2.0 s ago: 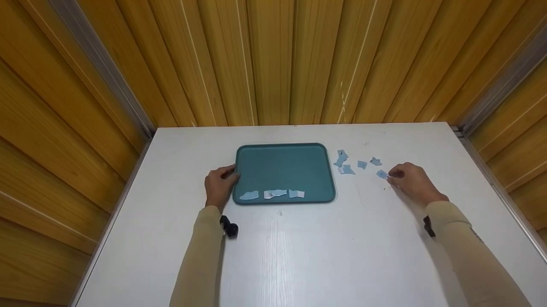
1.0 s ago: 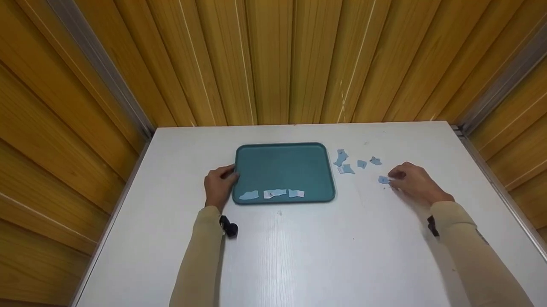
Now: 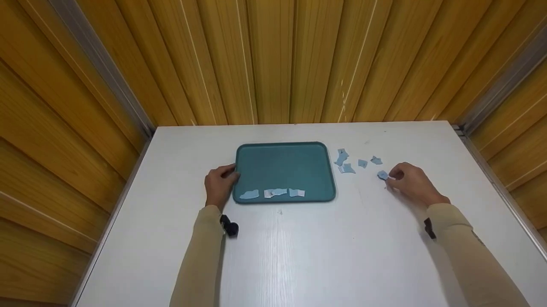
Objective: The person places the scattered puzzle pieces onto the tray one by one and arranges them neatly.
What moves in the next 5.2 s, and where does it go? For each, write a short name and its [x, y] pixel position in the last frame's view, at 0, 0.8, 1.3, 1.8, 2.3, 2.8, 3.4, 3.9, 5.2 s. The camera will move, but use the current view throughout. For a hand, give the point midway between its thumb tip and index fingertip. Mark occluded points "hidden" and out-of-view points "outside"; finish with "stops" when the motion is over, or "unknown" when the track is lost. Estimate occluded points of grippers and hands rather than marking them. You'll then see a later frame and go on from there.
light blue paper piece with red mark: [384, 175] [368, 172] [357, 173] [344, 176] [334, 178] [324, 181] [317, 187] stops
right hand: [393, 182] [375, 178] [366, 178] [353, 180] [343, 182] [333, 186] [324, 191] [323, 193] [338, 180]

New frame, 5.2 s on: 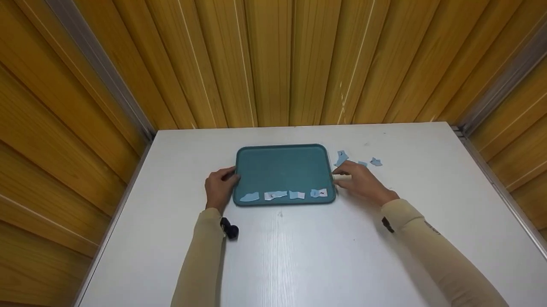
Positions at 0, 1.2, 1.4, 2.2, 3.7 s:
right hand: [338, 182] [353, 174] [353, 174] [352, 175] [345, 176]

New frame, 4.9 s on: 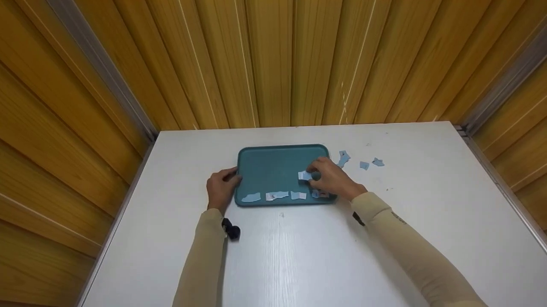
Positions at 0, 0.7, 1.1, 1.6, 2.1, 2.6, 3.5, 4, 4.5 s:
light blue paper piece with white edge: [305, 176] [289, 177] [278, 179] [269, 181] [263, 182] [255, 184] stops
right hand: [313, 181] [296, 181] [285, 183] [277, 185] [270, 186] [263, 187] [259, 188] [258, 188] [263, 185]

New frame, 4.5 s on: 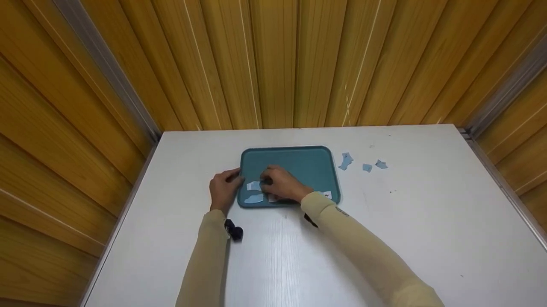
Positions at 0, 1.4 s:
right hand: [266, 186] [321, 169]

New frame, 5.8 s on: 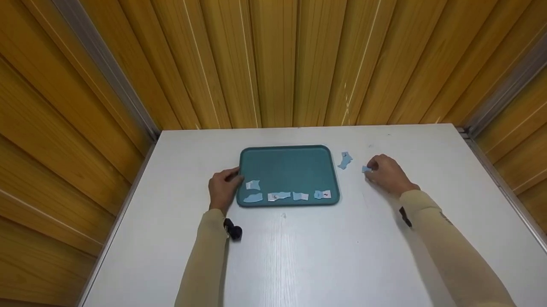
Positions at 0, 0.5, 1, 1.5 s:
small square light blue paper piece: [366, 170] [353, 168] [336, 167] [318, 170]
right hand: [372, 173] [358, 170] [341, 170] [323, 173]

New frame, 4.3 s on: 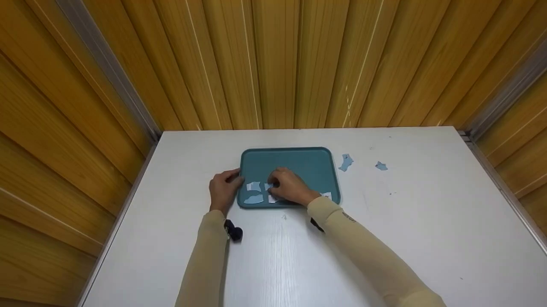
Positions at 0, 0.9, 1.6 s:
right hand: [273, 190] [293, 176] [325, 171]

